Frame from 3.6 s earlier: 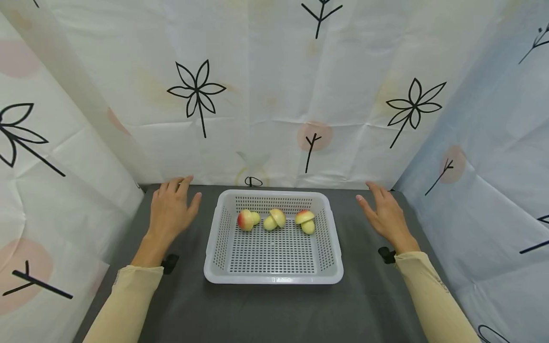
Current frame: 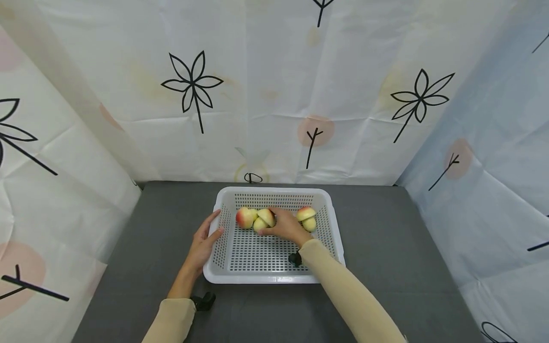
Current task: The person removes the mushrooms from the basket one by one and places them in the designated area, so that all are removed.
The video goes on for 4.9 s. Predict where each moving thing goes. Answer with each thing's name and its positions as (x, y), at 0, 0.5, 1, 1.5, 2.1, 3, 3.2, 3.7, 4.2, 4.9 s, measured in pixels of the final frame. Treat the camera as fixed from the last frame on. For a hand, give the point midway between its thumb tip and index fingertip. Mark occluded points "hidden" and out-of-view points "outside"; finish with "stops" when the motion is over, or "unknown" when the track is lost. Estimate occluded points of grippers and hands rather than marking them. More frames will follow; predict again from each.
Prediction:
pale yellow toy mushroom: (264, 220) (259, 224) (260, 224) (261, 223) (260, 223) (262, 222) (262, 221) (275, 210) (301, 206) (343, 200)
right hand: (261, 221) (254, 226) (256, 223) (260, 220) (253, 225) (258, 224) (258, 222) (270, 213) (296, 207) (341, 200)

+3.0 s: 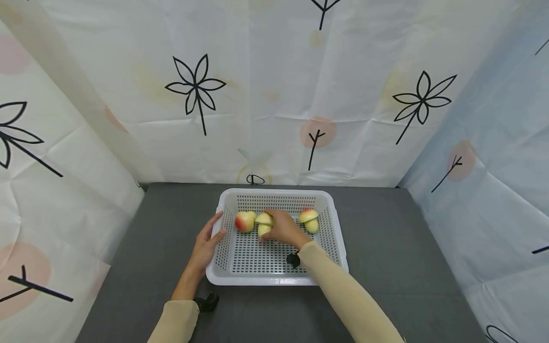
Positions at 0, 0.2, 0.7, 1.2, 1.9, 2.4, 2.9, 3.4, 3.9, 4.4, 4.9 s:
pale yellow toy mushroom: (264, 223) (265, 222) (278, 212) (304, 207) (346, 202) (364, 212) (356, 222) stops
right hand: (260, 226) (260, 223) (273, 214) (299, 208) (343, 202) (362, 210) (354, 220) (348, 223) (350, 223) stops

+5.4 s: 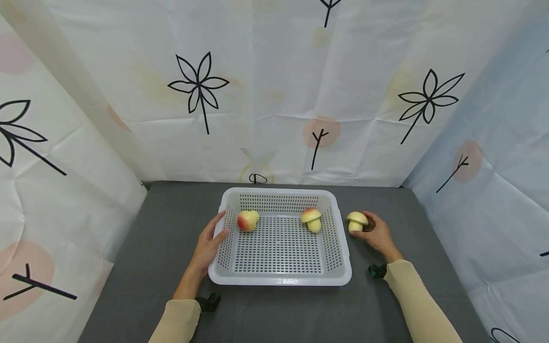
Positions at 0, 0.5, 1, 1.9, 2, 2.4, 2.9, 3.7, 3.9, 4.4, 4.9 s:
right hand: (358, 222) (357, 222) (357, 221) (360, 209) (359, 207) (348, 201) (327, 200) (308, 204) (307, 205) (303, 209) (301, 212)

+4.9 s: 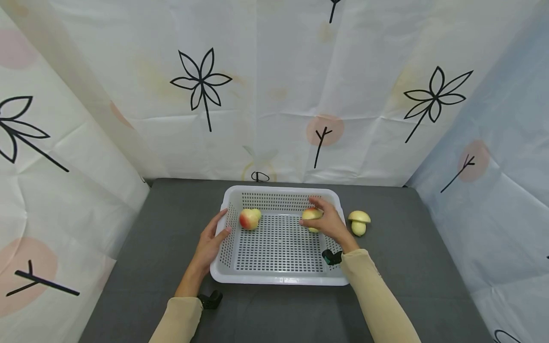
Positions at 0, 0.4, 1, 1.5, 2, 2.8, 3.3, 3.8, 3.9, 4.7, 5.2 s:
yellow toy mushroom with red-tipped cap: (312, 220) (309, 219) (307, 219) (305, 223) (303, 225) (300, 218) (302, 213) (307, 207) (309, 207) (340, 205) (360, 206)
right hand: (303, 211) (301, 215) (301, 220) (300, 226) (299, 226) (297, 220) (300, 214) (306, 210) (306, 209) (339, 206) (361, 207)

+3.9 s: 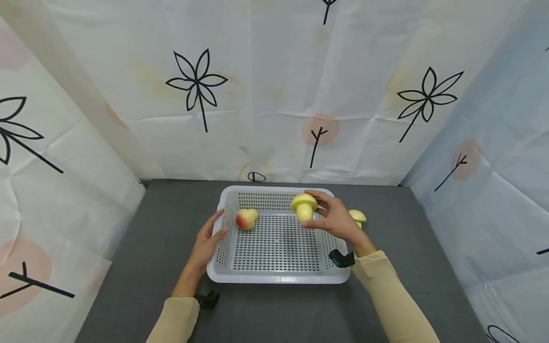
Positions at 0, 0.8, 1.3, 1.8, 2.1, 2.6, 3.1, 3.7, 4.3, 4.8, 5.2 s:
yellow toy mushroom with red-tipped cap: (305, 207) (335, 204) (355, 205) (373, 203) (377, 209) (380, 216) (377, 222) stops
right hand: (302, 209) (334, 205) (356, 205) (374, 205) (379, 208) (381, 216) (379, 223) (377, 225) (377, 225) (377, 224) (379, 220)

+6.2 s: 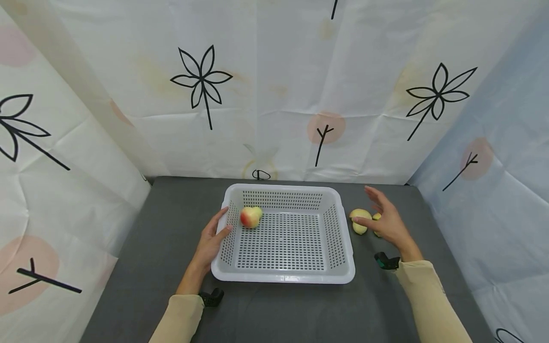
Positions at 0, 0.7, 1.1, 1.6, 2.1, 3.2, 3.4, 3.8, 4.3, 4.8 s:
yellow toy mushroom with red-tipped cap: (250, 217) (250, 217) (250, 217) (250, 217) (250, 217) (256, 222) (258, 224) (266, 225) (272, 227) (274, 226)
right hand: (360, 204) (327, 204) (302, 205) (274, 210) (254, 213) (247, 224) (250, 223) (257, 223) (267, 223) (266, 230)

